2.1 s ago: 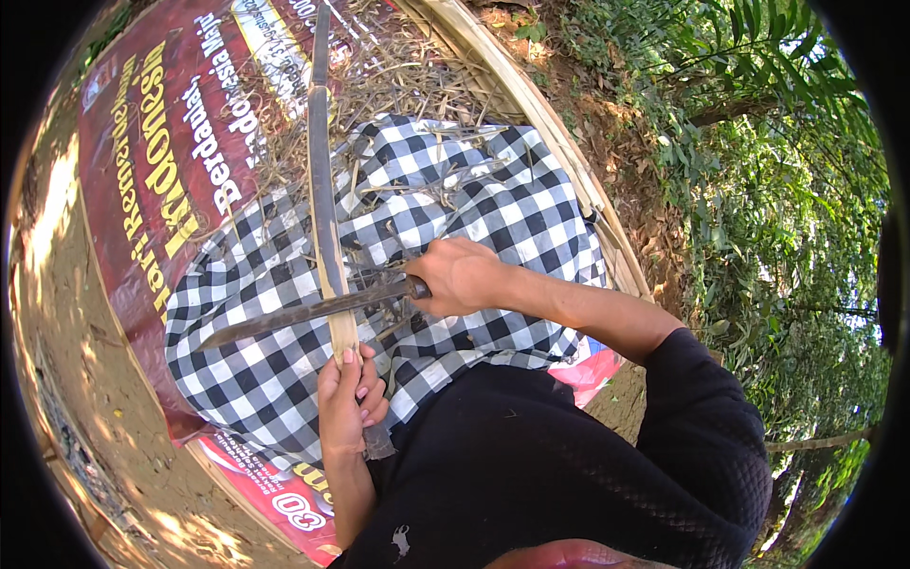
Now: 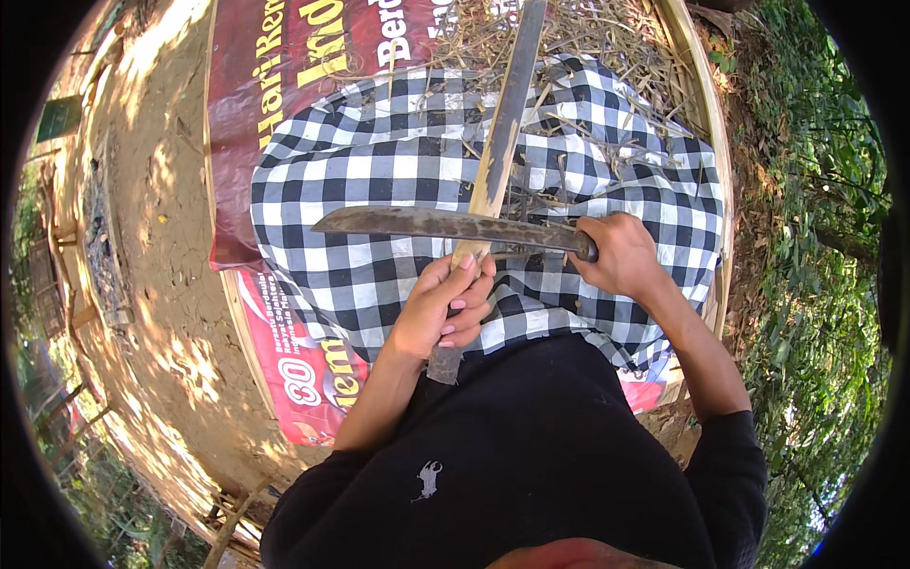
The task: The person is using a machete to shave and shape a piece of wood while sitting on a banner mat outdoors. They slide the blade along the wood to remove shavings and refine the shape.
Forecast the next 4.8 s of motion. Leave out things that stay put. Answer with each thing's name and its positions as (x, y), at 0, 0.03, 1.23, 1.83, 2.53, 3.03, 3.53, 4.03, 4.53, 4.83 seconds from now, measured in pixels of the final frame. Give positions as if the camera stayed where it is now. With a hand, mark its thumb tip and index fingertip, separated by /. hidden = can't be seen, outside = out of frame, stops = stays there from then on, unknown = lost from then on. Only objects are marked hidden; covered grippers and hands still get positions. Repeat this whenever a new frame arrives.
machete with dark handle: (469, 226) (470, 232) (520, 138) (481, 212) (478, 190) (458, 219) (558, 118) (454, 219) (617, 61) (462, 217)
long bamboo strip: (499, 154) (497, 159) (490, 160) (498, 161) (473, 155) (482, 161) (490, 166) (493, 162) (493, 170) (486, 157)
left hand: (467, 252)/(489, 273) (466, 252)/(488, 273) (459, 252)/(494, 265) (469, 249)/(502, 270) (444, 239)/(479, 246) (460, 248)/(487, 262) (464, 257)/(494, 262) (478, 254)/(497, 258) (472, 283)/(494, 286) (463, 244)/(488, 254)
right hand: (575, 254)/(586, 241) (576, 257)/(586, 242) (608, 197)/(618, 196) (587, 216)/(595, 206) (589, 215)/(601, 211) (562, 226)/(570, 213) (613, 170)/(620, 170) (560, 243)/(571, 233) (657, 137)/(663, 140) (576, 240)/(589, 231)

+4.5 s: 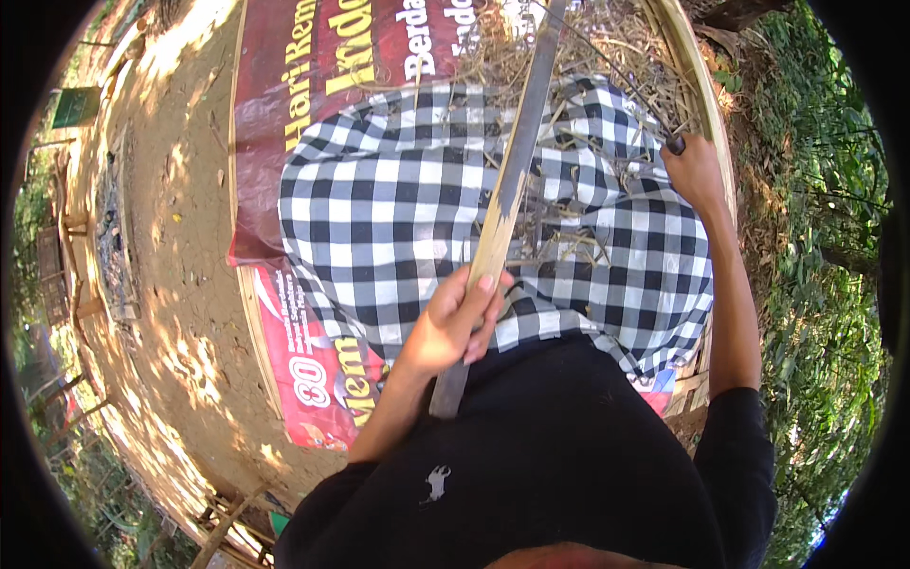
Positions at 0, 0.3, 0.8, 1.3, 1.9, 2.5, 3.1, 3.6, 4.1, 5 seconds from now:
machete with dark handle: (626, 81) (479, 224) (489, 232) (512, 143) (508, 200) (654, 52) (550, 38) (537, 55) (476, 173) (677, 45)
long bamboo strip: (512, 178) (505, 166) (508, 168) (510, 132) (519, 134) (467, 122) (528, 127) (535, 139) (509, 105) (524, 121)
left hand: (490, 281)/(509, 287) (482, 245)/(505, 256) (491, 254)/(508, 261) (486, 249)/(508, 255) (498, 261)/(506, 257) (461, 258)/(482, 259) (477, 274)/(501, 263) (517, 237)/(535, 210) (506, 197)/(509, 223) (498, 241)/(503, 251)
right hand: (662, 152)/(668, 155) (587, 248)/(598, 240) (585, 231)/(592, 218) (607, 201)/(622, 202) (598, 188)/(606, 173) (656, 100)/(661, 113) (525, 138)/(529, 165) (550, 161)/(561, 181) (575, 225)/(596, 215) (673, 104)/(675, 115)

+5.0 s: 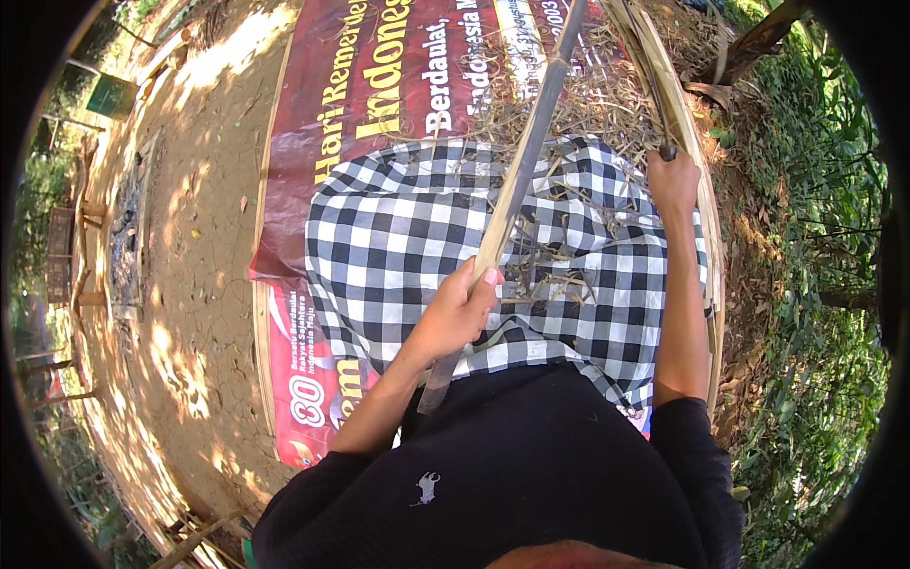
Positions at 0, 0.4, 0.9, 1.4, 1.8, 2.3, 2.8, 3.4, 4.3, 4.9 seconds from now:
machete with dark handle: (655, 102) (473, 231) (477, 256) (543, 154) (582, 139) (491, 238) (496, 240) (588, 149) (506, 242) (496, 238)
long bamboo strip: (520, 171) (474, 161) (496, 160) (493, 144) (457, 151) (501, 156) (509, 155) (525, 152) (515, 152) (508, 152)
left hand: (494, 270)/(498, 282) (489, 254)/(483, 262) (496, 274)/(489, 257) (499, 249)/(489, 247) (480, 227)/(471, 237) (508, 256)/(500, 273) (519, 256)/(513, 270) (524, 278)/(515, 281) (519, 254)/(510, 269) (513, 263)/(504, 275)
right hand: (652, 156)/(655, 167) (566, 255)/(582, 251) (570, 244)/(579, 231) (587, 211)/(600, 221) (597, 237)/(616, 258) (585, 269)/(598, 260) (586, 280)/(601, 270) (631, 208)/(641, 207) (597, 268)/(609, 261) (590, 252)/(600, 239)

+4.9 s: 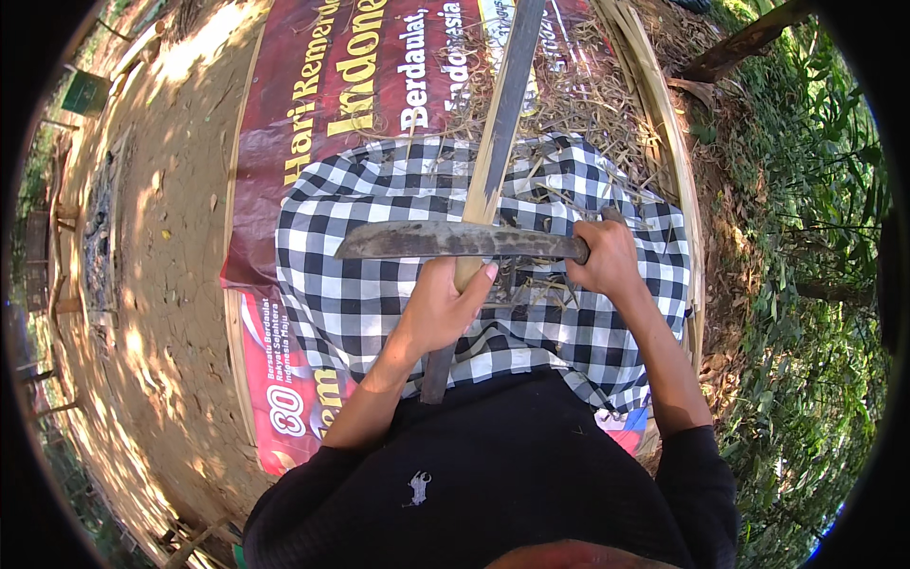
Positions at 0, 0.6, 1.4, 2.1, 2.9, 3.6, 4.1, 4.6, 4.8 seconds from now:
machete with dark handle: (476, 240) (553, 126) (622, 115) (471, 227) (467, 215) (581, 93) (500, 179) (487, 208) (480, 229)
long bamboo strip: (493, 154) (481, 152) (505, 175) (484, 158) (467, 160) (499, 175) (456, 195) (462, 190) (459, 187)
left hand: (497, 272)/(487, 283) (495, 255)/(485, 256) (495, 287)/(488, 272) (488, 272)/(476, 270) (475, 270)/(467, 275) (475, 292)/(476, 296) (437, 272)/(447, 264) (449, 254)/(461, 253) (441, 250)/(460, 259)
right hand: (574, 255)/(584, 243) (602, 200)/(612, 205) (619, 165)/(624, 173) (566, 243)/(576, 236) (562, 231)/(575, 225) (600, 178)/(609, 188) (574, 241)/(583, 243) (565, 264)/(574, 267) (561, 278)/(569, 271)

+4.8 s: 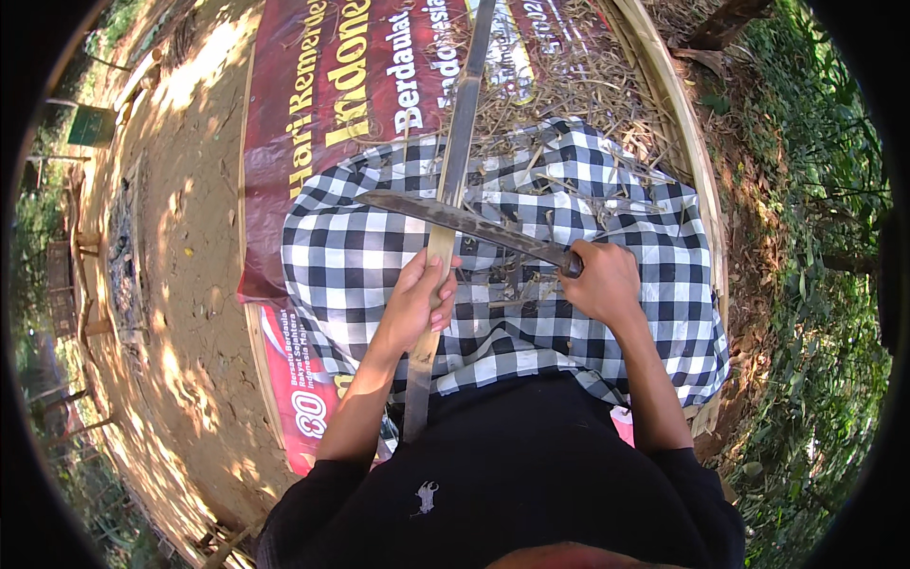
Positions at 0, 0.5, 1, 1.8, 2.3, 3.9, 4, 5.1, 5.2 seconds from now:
machete with dark handle: (481, 228) (445, 233) (515, 147) (450, 208) (460, 220) (449, 243) (465, 205) (435, 260) (441, 244)
long bamboo strip: (451, 188) (464, 177) (473, 182) (469, 157) (459, 173) (466, 183) (465, 183) (457, 186) (459, 190)
left hand: (438, 255)/(460, 261) (443, 260)/(466, 273) (463, 277)/(475, 286) (444, 238)/(446, 250) (443, 264)/(448, 270) (451, 286)/(450, 290) (451, 292)/(451, 297) (436, 278)/(459, 291) (436, 280)/(459, 292)
right hand: (569, 272)/(577, 264) (549, 257)/(561, 246) (584, 184)/(594, 180) (544, 219)/(550, 204) (541, 205)/(550, 193) (533, 227)/(544, 217) (546, 213)/(556, 206) (529, 267)/(542, 254) (531, 256)/(545, 242)

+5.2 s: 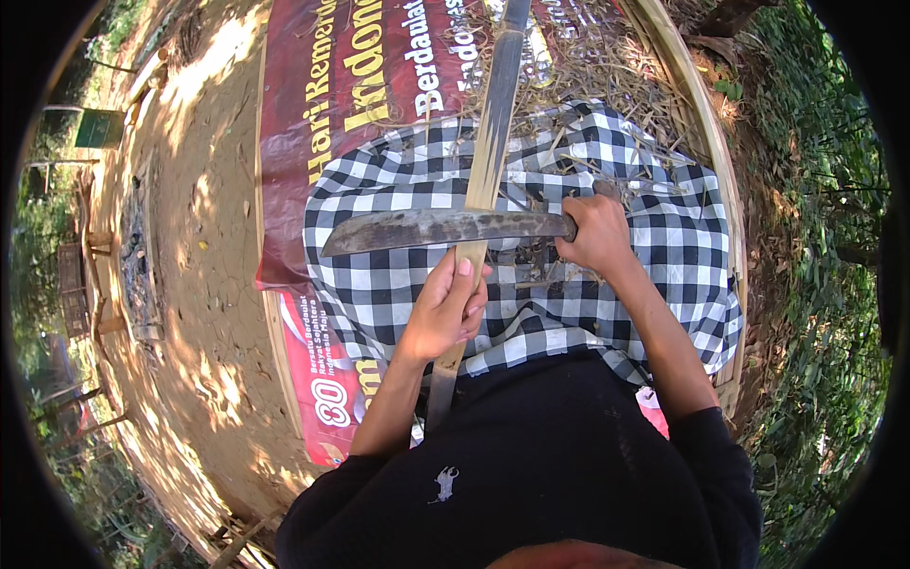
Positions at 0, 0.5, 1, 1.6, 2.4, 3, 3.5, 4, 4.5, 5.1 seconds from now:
machete with dark handle: (466, 225) (533, 74) (481, 235) (456, 240) (508, 120) (481, 221) (470, 200) (499, 184) (470, 219) (507, 170)
long bamboo strip: (486, 168) (524, 187) (488, 172) (472, 174) (490, 191) (488, 182) (468, 181) (481, 191) stops
left hand: (465, 258)/(487, 271) (484, 285)/(501, 298) (467, 269)/(480, 281) (459, 269)/(471, 277) (472, 295)/(480, 304) (471, 290)/(477, 298) (456, 285)/(472, 296) (465, 305)/(481, 314) (460, 303)/(475, 311) (463, 301)/(479, 303)
right hand: (557, 236)/(570, 223) (597, 151)/(609, 158) (568, 224)/(579, 212) (550, 244)/(561, 232) (580, 171)/(593, 172) (569, 207)/(578, 198) (560, 221)/(571, 219) (585, 192)/(595, 185) (564, 227)/(574, 223) (593, 212)/(598, 208)

